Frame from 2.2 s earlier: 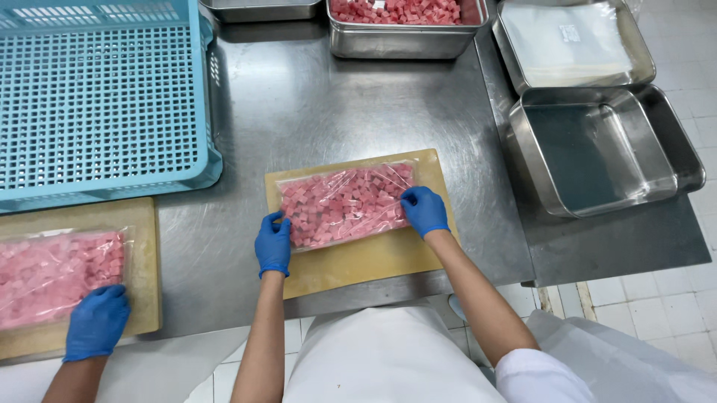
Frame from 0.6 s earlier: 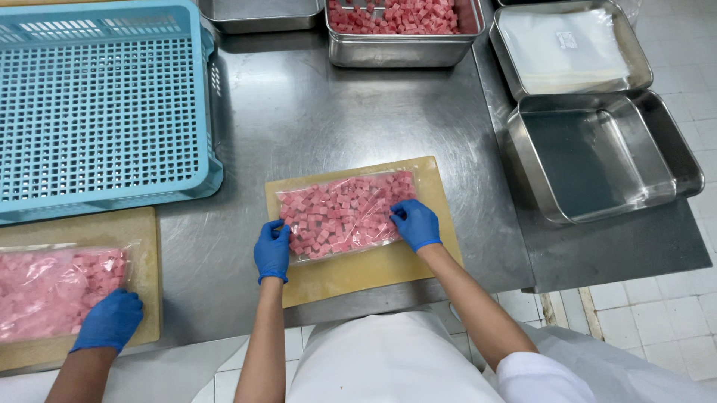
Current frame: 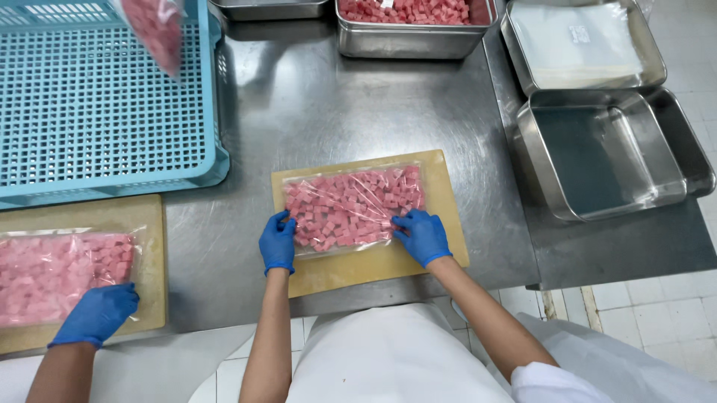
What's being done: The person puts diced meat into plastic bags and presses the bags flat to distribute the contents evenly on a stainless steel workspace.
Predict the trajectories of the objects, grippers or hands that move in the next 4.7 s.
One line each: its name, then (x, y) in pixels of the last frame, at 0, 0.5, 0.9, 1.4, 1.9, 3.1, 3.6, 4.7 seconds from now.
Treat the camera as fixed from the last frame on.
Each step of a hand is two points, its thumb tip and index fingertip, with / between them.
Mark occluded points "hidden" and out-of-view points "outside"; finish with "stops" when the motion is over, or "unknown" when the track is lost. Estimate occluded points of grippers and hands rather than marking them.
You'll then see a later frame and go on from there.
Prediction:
right hand: (396, 232)/(394, 223) (393, 223)/(391, 220) (383, 220)/(378, 215) (384, 221)/(380, 215) (392, 215)/(388, 207) (372, 217)/(370, 191) (389, 206)/(397, 177) (409, 215)/(405, 214)

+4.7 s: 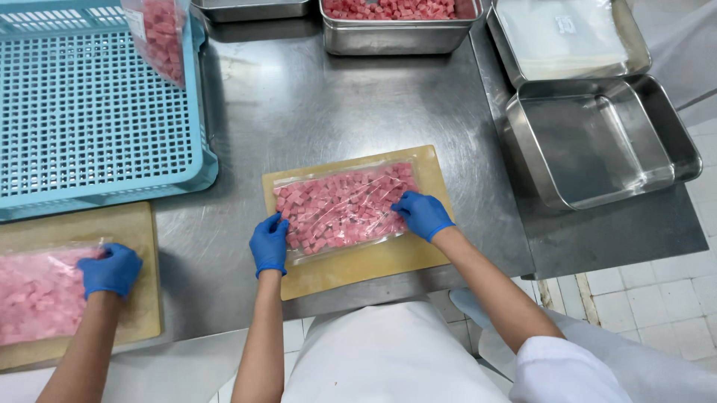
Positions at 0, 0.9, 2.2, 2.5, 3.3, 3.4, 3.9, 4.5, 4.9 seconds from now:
left hand: (287, 222)/(279, 216) (286, 225)/(279, 219) (283, 223)/(278, 217) (284, 223)/(279, 217) (283, 224)/(277, 219) (280, 223)/(274, 216) (280, 208)/(272, 194) (273, 214)/(268, 197) (262, 219)/(262, 199)
right hand: (401, 211)/(396, 210) (395, 221)/(399, 213) (411, 217)/(419, 211) (383, 211)/(381, 192) (311, 227)/(311, 196) (305, 234)/(303, 205) (303, 229)/(302, 227) (287, 243)/(281, 217) (296, 239)/(291, 237)

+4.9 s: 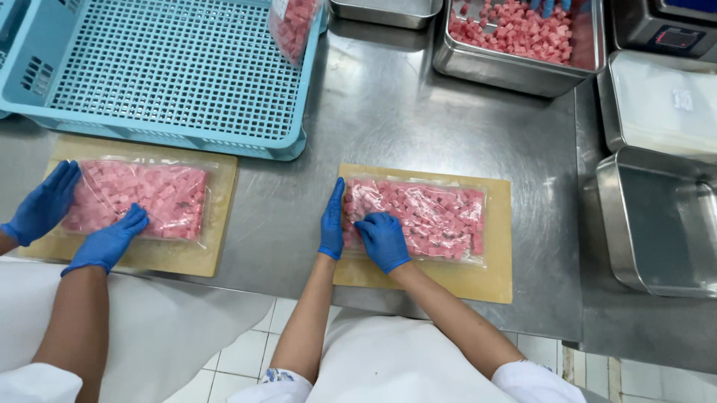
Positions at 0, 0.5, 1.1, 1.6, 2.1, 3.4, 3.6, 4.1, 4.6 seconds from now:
clear plastic bag of diced meat: (413, 219) (414, 219) (417, 222) (418, 221) (417, 220) (406, 192) stops
yellow cutting board: (423, 232) (423, 232) (423, 232) (421, 233) (424, 233) (418, 187) stops
left hand: (337, 201)/(341, 183) (340, 203)/(343, 185) (347, 202)/(350, 185) (399, 173)/(401, 171) (370, 169)/(370, 163) (409, 264)/(415, 243) (414, 256)/(418, 252) (417, 252)/(416, 244) (417, 256)/(415, 254)
right hand: (359, 229)/(355, 226) (360, 233)/(354, 228) (385, 254)/(382, 250) (420, 260)/(420, 257) (485, 299)/(498, 292) (447, 261)/(446, 257) (435, 280)/(432, 273) (402, 260)/(408, 228) (402, 256)/(403, 225)

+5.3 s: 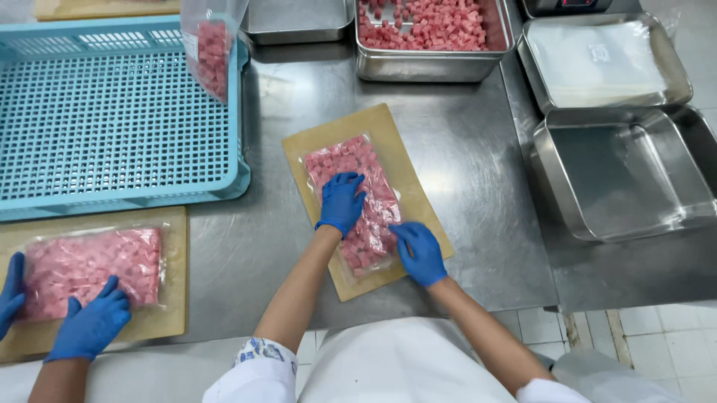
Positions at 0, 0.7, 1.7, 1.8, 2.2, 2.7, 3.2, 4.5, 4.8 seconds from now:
left hand: (363, 192)/(364, 178) (364, 170)/(364, 152) (334, 213)/(323, 197) (335, 213)/(323, 197) stops
right hand: (397, 240)/(389, 228) (372, 166)/(369, 154) (374, 159)/(376, 148) (381, 164)/(381, 158) (370, 184)/(371, 167) (366, 164)/(367, 156) (366, 171)/(366, 157) (369, 184)/(368, 170) (364, 181)/(367, 163)

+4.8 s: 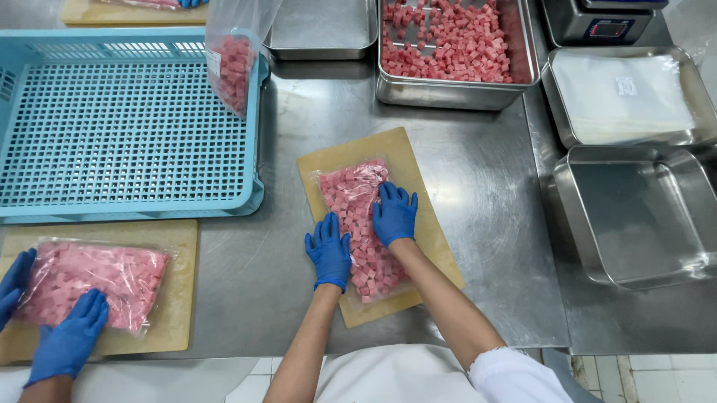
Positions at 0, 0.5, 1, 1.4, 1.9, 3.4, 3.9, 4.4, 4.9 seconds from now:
left hand: (349, 234)/(336, 215) (348, 236)/(336, 217) (348, 235)/(336, 215) (348, 233)/(341, 213) (349, 234)/(343, 215) (365, 243)/(362, 227) stops
right hand: (375, 204)/(378, 186) (380, 200)/(382, 185) (393, 200)/(390, 188) (390, 224)/(387, 204) (380, 210)/(378, 194) (384, 204)/(384, 200) (379, 208)/(381, 199) (382, 209)/(380, 197) (382, 218)/(378, 196)

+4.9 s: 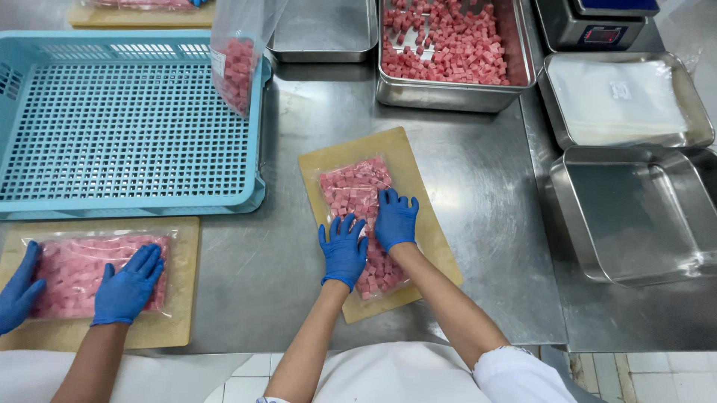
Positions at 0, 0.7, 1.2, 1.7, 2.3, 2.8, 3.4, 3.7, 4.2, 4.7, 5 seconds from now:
left hand: (365, 239)/(364, 222) (365, 254)/(363, 231) (350, 267)/(335, 247) (345, 274)/(336, 254) (364, 278)/(351, 249) (398, 282)/(403, 274) (405, 278)/(402, 272) (405, 273)/(403, 271) (393, 219)/(389, 201) (384, 221)/(377, 198) (385, 221)/(379, 195)
right hand: (383, 215)/(380, 194) (389, 221)/(386, 204) (405, 214)/(405, 205) (392, 204)/(389, 196) (422, 240)/(420, 232) (415, 272)/(423, 265) (420, 275)/(428, 274) (402, 293)/(401, 274) (398, 287)/(402, 262) (392, 199)/(402, 188) (390, 197)/(399, 191)

